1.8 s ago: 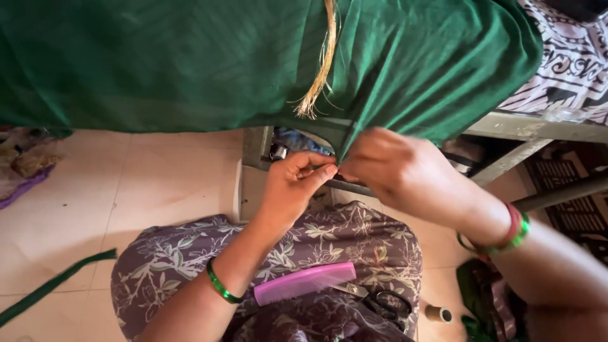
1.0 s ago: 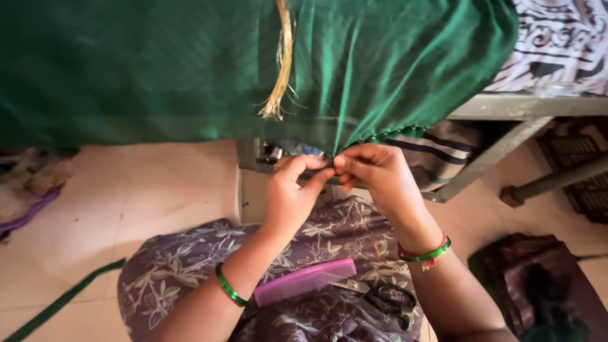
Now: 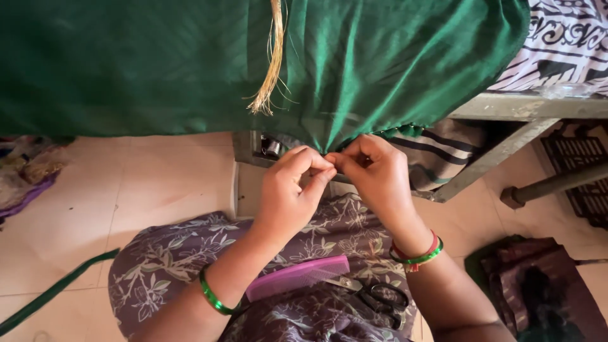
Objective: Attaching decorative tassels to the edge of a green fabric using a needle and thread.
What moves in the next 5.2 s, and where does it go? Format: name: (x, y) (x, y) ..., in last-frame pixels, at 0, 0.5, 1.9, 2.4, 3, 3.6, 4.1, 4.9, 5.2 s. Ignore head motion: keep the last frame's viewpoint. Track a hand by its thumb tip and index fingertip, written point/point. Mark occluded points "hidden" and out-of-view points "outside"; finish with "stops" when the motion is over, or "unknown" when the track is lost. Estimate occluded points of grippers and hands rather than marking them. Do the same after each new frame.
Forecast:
left hand: (333, 171)/(325, 168) (329, 169)/(327, 167) (339, 186)/(339, 178) (343, 165)/(355, 150) (319, 171)/(321, 160) (322, 158)/(315, 161) (334, 168)/(333, 164) (338, 172)/(334, 166) (335, 164)/(329, 164)
right hand: (336, 159)/(343, 160) (349, 159)/(342, 147) (350, 167)/(355, 160) (355, 175)/(350, 168) (351, 166)/(351, 160) (363, 174)/(345, 162) (354, 157)/(347, 146) (352, 174)/(348, 161) (368, 164)/(368, 162)

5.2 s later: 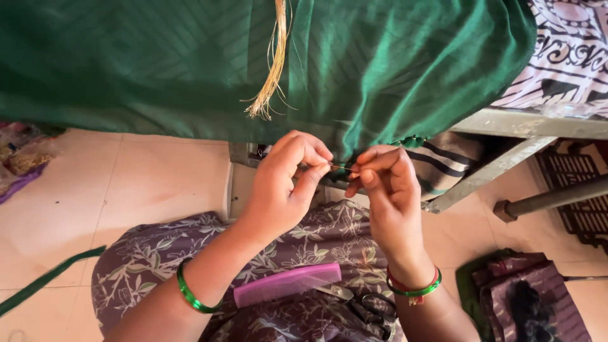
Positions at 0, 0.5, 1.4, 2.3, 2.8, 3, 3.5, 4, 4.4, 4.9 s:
black-handled scissors: (353, 298) (353, 298) (387, 307) (427, 174) (424, 171) (425, 169) (402, 219) (378, 203) (420, 197) (380, 169)
green fabric with tassels: (271, 68) (282, 67) (265, 53) (252, 48) (250, 50) (250, 50) (257, 47) (262, 49) (267, 45) (280, 41)
left hand: (328, 168)/(321, 167) (327, 176)/(325, 175) (312, 140)/(311, 141) (302, 143)/(302, 144) (301, 145)/(302, 147) (302, 145)/(302, 147) (305, 152)/(304, 154) (305, 153)/(301, 156) (329, 128)/(328, 136) (311, 146)/(319, 149)
right hand: (362, 169)/(361, 168) (341, 182)/(342, 181) (406, 329)/(403, 322) (449, 218)/(464, 189) (449, 214)/(463, 187) (452, 211)/(463, 184) (417, 260)/(414, 245) (395, 252)/(401, 247) (430, 246)/(439, 230) (391, 216)/(412, 183)

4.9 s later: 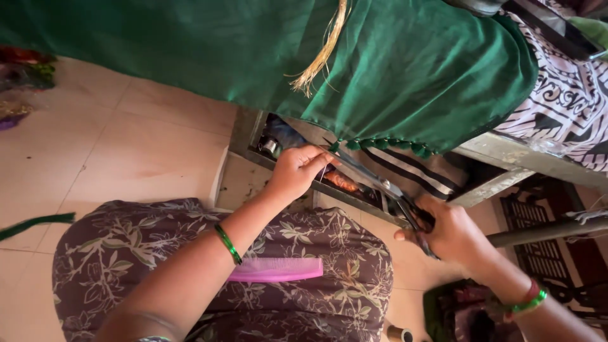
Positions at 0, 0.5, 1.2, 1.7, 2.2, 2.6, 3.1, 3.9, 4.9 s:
pink plastic comb: (274, 269) (274, 269) (274, 269) (274, 269) (274, 269) (274, 269) (274, 269) (274, 269) (439, 203)
black-handled scissors: (392, 190) (383, 185) (336, 317) stops
green fabric with tassels: (299, 57) (278, 114) (278, 114) (278, 114) (278, 114) (278, 114) (278, 114) (278, 114) (287, 65)
sewing needle: (323, 174) (317, 180) (288, 189) (274, 193) (285, 189) (295, 185) hidden hidden hidden
left hand: (330, 157)/(336, 162) (326, 160)/(333, 161) (269, 188)/(267, 190) (260, 190)/(257, 174) (268, 187)/(262, 192) (257, 184)/(256, 181) (263, 201)/(263, 203) (291, 201)/(289, 200) (373, 163)/(364, 176)
right hand: (398, 236)/(420, 208) (391, 224)/(407, 209) (322, 222)/(319, 216) (279, 203)/(275, 203) (286, 199)/(284, 194) (295, 194)/(297, 190) (422, 307)/(421, 309) (373, 299)/(370, 287) (407, 215)/(402, 200)

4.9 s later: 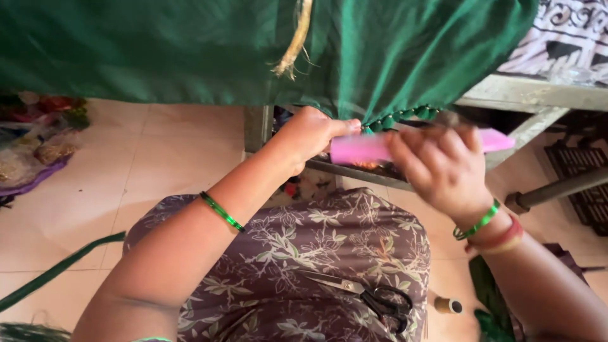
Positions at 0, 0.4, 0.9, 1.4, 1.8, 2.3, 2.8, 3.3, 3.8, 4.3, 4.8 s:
pink plastic comb: (418, 145) (359, 234) (349, 221) stops
black-handled scissors: (363, 291) (363, 291) (358, 289) (391, 295) (438, 186) (420, 158) (419, 167) (418, 164) (414, 161) (410, 160) (415, 171)
green fabric with tassels: (271, 53) (272, 50) (289, 53) (285, 58) (288, 58) (284, 52) stops
left hand: (357, 124)/(353, 139) (348, 112)/(347, 119) (344, 151)/(342, 146) (339, 112)/(342, 116) (342, 129)/(341, 130) (343, 126)/(343, 127) (343, 124)/(339, 129) (343, 121)/(341, 127) (346, 117)/(342, 127) (345, 116)/(342, 124) (335, 102)/(333, 114)
right hand: (394, 165)/(384, 150) (349, 241)/(337, 230) (390, 312)/(372, 281) (419, 311)/(415, 291) (479, 207)/(475, 208) (462, 200)/(461, 181) (445, 211)/(449, 184) (435, 207)/(454, 193) (435, 207)/(444, 190) (430, 206)/(441, 189) (438, 213)/(446, 194)

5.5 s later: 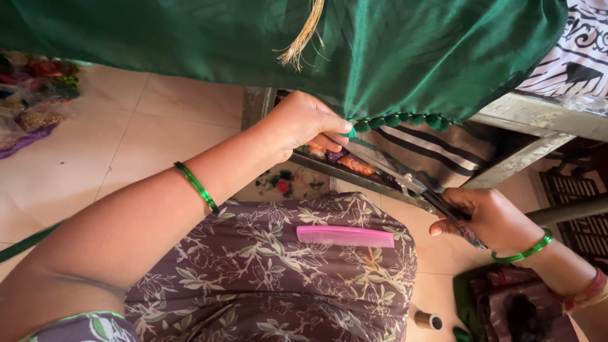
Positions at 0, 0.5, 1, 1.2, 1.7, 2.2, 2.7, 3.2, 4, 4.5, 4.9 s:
black-handled scissors: (414, 185) (415, 185) (411, 187) (410, 202) (392, 240) (424, 182) (423, 179) (423, 177) (416, 182) (356, 296) (342, 292)
green fabric with tassels: (296, 49) (299, 48) (297, 48) (296, 48) (294, 46) (294, 44) (293, 44) (294, 45) (295, 45) (292, 47) (289, 66)
left hand: (348, 125)/(344, 132) (348, 125)/(346, 131) (348, 123)/(345, 131) (342, 94)/(343, 120) (348, 127)/(343, 131) (345, 132)/(338, 134) (345, 130)/(337, 134) (348, 129)/(341, 135) (351, 126)/(345, 134) (344, 125)/(342, 126) (336, 141)/(338, 142)
right hand: (430, 233)/(443, 215) (432, 234)/(444, 218) (428, 237)/(445, 220) (433, 250)/(442, 225) (418, 285)/(417, 258) (455, 230)/(454, 212) (450, 228)/(451, 208) (449, 231)/(453, 204) (439, 232)/(447, 208) (382, 329)/(386, 302) (362, 296)/(356, 272)

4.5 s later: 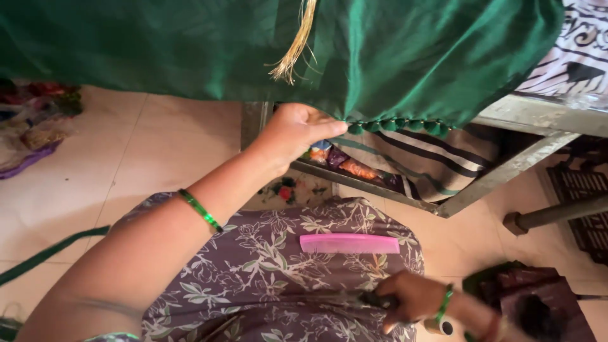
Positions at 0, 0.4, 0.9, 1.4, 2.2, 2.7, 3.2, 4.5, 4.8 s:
pink plastic comb: (350, 243) (350, 243) (350, 243) (350, 243) (350, 243) (350, 243) (350, 243) (479, 272) (497, 264)
black-handled scissors: (361, 298) (345, 293) stops
green fabric with tassels: (290, 53) (289, 72) (302, 81) (319, 80) (317, 87) stops
green thread bundle: hidden hidden hidden hidden hidden hidden hidden (478, 177) (425, 223)
left hand: (343, 128)/(342, 129) (336, 145)/(338, 146) (317, 132)/(328, 126) (317, 98)/(368, 139) (267, 182)/(277, 184) (266, 198)/(277, 202) (279, 193)/(285, 199) (439, 183)/(446, 179) (375, 226)/(379, 229)
right hand: (388, 331)/(391, 304) (366, 299)/(360, 274) (395, 269)/(391, 259) (374, 272)/(373, 258) (471, 305)/(466, 300) (412, 341)/(423, 334) outside (468, 291)/(491, 284) (485, 290)/(490, 293)

